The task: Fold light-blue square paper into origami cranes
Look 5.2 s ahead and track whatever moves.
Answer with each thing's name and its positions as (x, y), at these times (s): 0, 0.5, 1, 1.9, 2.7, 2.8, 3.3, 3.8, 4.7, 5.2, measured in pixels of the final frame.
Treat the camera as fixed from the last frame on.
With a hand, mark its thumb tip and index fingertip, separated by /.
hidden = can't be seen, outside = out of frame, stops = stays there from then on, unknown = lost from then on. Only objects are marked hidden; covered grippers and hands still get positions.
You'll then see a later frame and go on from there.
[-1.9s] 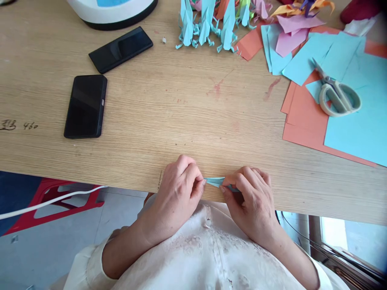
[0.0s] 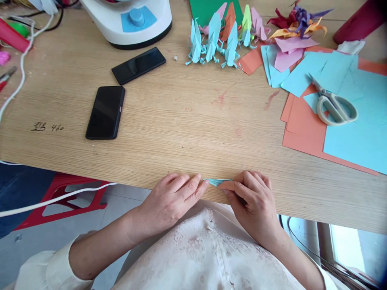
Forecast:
light-blue folded paper crane: (219, 182) (221, 182) (228, 185) (228, 184) (232, 185) stops
left hand: (193, 194)/(207, 184) (197, 195)/(213, 185) (196, 195)/(215, 185) (189, 190)/(211, 185) (212, 204)/(224, 190) (211, 204)/(223, 190) (211, 207)/(224, 192) (213, 206)/(224, 190) (212, 201)/(223, 190) (212, 212)/(220, 191)
right hand: (228, 186)/(221, 189) (227, 185)/(219, 187) (248, 200)/(234, 197) (239, 199)/(225, 192) (245, 196)/(235, 186) (244, 196)/(235, 187) (243, 200)/(234, 195) (242, 205)/(229, 193) (227, 200)/(226, 179) (225, 204)/(225, 184)

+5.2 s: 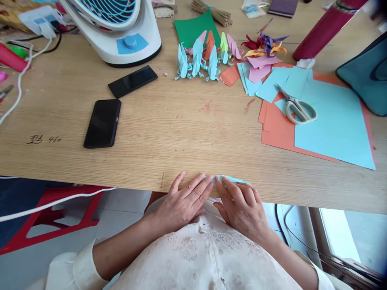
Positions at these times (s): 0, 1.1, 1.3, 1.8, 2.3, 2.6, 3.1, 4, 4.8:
light-blue folded paper crane: (222, 179) (221, 180) (221, 180) (222, 179) (221, 179) (222, 179) (224, 181) (215, 165) (213, 122)
left hand: (206, 208)/(212, 188) (204, 210)/(205, 177) (198, 199)/(204, 176) (193, 193)/(202, 176) (188, 194)/(199, 177) (204, 206)/(211, 180) (211, 209)/(215, 182) (210, 174)/(210, 173) (220, 121)/(214, 129)
right hand: (216, 199)/(215, 180) (215, 197)/(214, 182) (215, 197)/(214, 181) (215, 196)/(214, 181) (216, 195)/(214, 181) (217, 195)/(212, 181) (233, 199)/(229, 187) (228, 164)/(222, 164) (214, 112)/(219, 121)

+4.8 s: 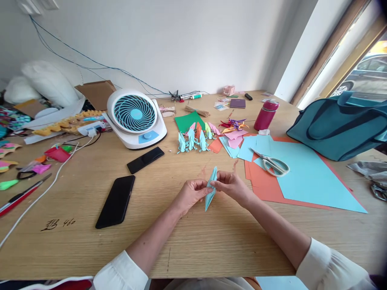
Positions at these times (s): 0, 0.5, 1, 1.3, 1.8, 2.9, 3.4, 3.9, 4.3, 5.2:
light-blue folded paper crane: (211, 188) (205, 185) (204, 189) (205, 189) (208, 197) (207, 194) (209, 195) (211, 204) (211, 208) (214, 206)
left hand: (216, 188)/(213, 192) (209, 185)/(206, 187) (211, 190)/(205, 192) (211, 191)/(204, 194) (212, 200)/(204, 203) (214, 197)/(208, 197) (210, 198)/(209, 198) (209, 207)/(208, 205) (209, 209)/(209, 207) (205, 216)/(212, 210)
right hand: (211, 183)/(216, 186) (205, 187)/(210, 193) (208, 187)/(212, 193) (208, 188)/(211, 192) (209, 187)/(212, 187) (214, 187)/(217, 186) (215, 193)/(215, 194) (218, 204)/(219, 206) (221, 208)/(219, 208) (221, 207)/(223, 209)

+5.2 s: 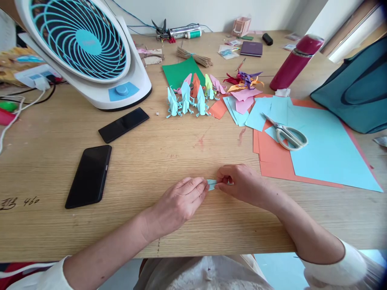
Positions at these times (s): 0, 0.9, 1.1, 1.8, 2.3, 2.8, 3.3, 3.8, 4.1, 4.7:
right hand: (220, 185)/(222, 187) (230, 183)/(224, 187) (221, 184)/(222, 186) (228, 182)/(226, 187) (222, 184)/(222, 185) (221, 183)/(220, 185) (220, 183)/(220, 186) (221, 183)/(221, 186) (222, 185)/(221, 191) (225, 188)/(222, 196)

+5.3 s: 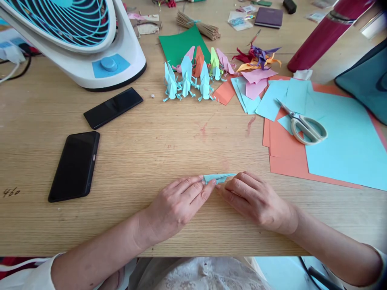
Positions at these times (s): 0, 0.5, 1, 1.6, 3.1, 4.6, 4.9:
left hand: (202, 196)/(215, 184) (202, 197)/(212, 186) (201, 198)/(212, 187) (203, 197)/(213, 185) (201, 201)/(214, 188) (209, 207)/(217, 189) (210, 202)/(217, 185)
right hand: (229, 193)/(224, 200) (231, 200)/(216, 199) (229, 191)/(218, 192) (230, 197)/(221, 196) (243, 218)/(225, 208) (237, 212)/(225, 197) (236, 208)/(225, 190)

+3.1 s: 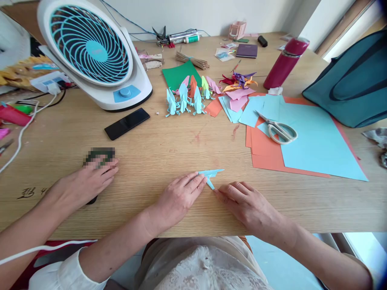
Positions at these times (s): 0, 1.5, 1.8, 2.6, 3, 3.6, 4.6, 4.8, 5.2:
light-blue folded paper crane: (208, 176) (206, 175) (204, 174) (205, 173) (206, 173) (204, 179) (208, 179) (210, 182) (214, 183)
left hand: (196, 191)/(208, 181) (204, 198)/(210, 182) (205, 193)/(210, 179) (205, 194)/(211, 179) (202, 195)/(210, 181) (195, 186)/(196, 186) (201, 180)/(200, 183) (201, 181)/(204, 181) (206, 182)/(207, 185)
right hand: (230, 202)/(216, 196) (226, 199)/(216, 187) (225, 196)/(216, 182) (225, 194)/(220, 178) (225, 194)/(220, 179) (220, 209)/(209, 192) (222, 199)/(214, 200) (221, 203)/(213, 206) (227, 207)/(219, 208)

